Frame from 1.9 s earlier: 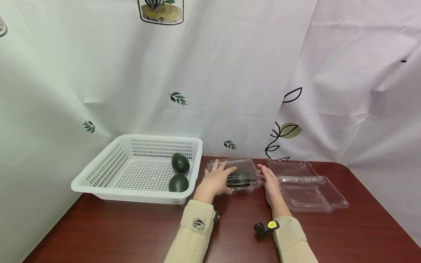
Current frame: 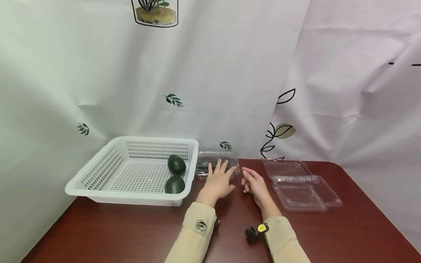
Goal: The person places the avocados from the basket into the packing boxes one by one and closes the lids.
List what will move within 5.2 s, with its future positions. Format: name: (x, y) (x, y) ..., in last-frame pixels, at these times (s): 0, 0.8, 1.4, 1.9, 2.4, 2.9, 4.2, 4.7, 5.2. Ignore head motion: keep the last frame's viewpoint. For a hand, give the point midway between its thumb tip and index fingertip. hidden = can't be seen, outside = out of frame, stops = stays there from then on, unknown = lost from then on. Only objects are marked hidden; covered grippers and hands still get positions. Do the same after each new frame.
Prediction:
clear plastic clamshell box: (300, 185) (300, 185) (272, 185) (264, 184) (263, 181) stops
left hand: (234, 177) (206, 160) (195, 157) (192, 158) unknown

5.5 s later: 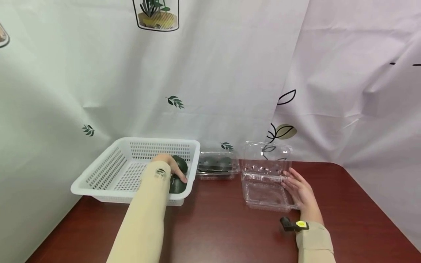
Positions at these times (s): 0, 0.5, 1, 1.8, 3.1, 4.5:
dark green avocado: (177, 185) (175, 174) (188, 155) (192, 150) (220, 149) (244, 153)
left hand: (172, 176) (180, 169) (190, 158) (192, 150) (220, 148) (245, 152)

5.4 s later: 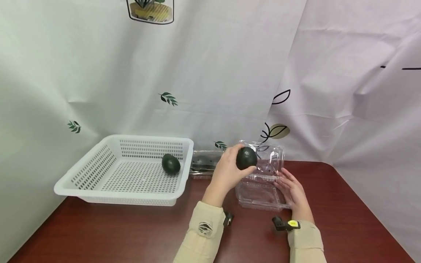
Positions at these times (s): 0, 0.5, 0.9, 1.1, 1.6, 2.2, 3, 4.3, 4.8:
dark green avocado: (246, 159) (253, 170) (250, 182) (250, 183) (249, 185) (248, 187) stops
left hand: (248, 158) (253, 169) (253, 178) (253, 181) (252, 182) (251, 182) (251, 182) (234, 152) (173, 120)

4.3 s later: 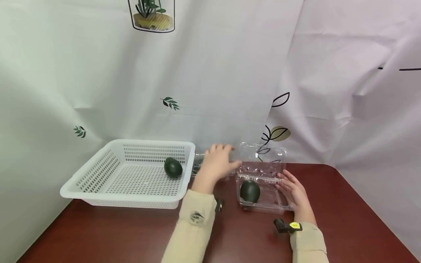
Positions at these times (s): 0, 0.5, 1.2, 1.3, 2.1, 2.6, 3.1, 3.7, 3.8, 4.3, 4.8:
dark green avocado: (173, 167) (173, 167) (175, 168) (175, 168) (176, 171) (175, 159) (183, 145) (197, 137) (199, 138) (209, 140) (220, 140)
left hand: (235, 154) (175, 123) (170, 167) (171, 168) (176, 173) (176, 160) (183, 146) (197, 139) (199, 139) (211, 142) (223, 142)

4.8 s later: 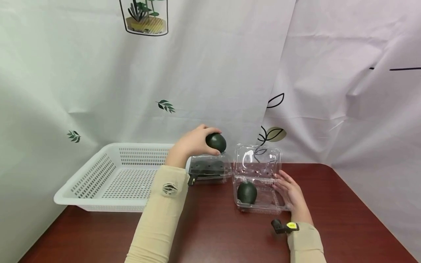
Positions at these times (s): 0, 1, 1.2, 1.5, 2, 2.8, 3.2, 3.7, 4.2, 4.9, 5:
dark green avocado: (216, 142) (238, 149) (240, 151) (246, 153) (250, 155) (261, 156) (271, 160) (276, 171) (271, 183) (270, 192) (270, 193)
left hand: (218, 144) (239, 150) (242, 151) (247, 153) (253, 155) (263, 156) (274, 161) (278, 173) (273, 186) (272, 196) (272, 198)

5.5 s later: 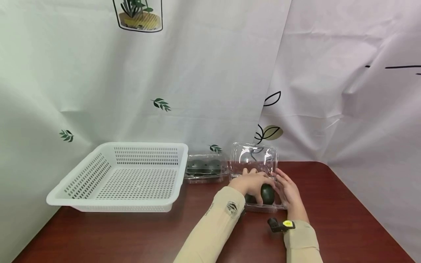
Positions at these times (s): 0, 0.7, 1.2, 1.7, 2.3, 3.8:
left hand: (268, 200) (266, 202) (266, 202) (264, 188) (231, 152) (252, 182)
right hand: (277, 173) (276, 173) (276, 173) (276, 173) (276, 172) (288, 171)

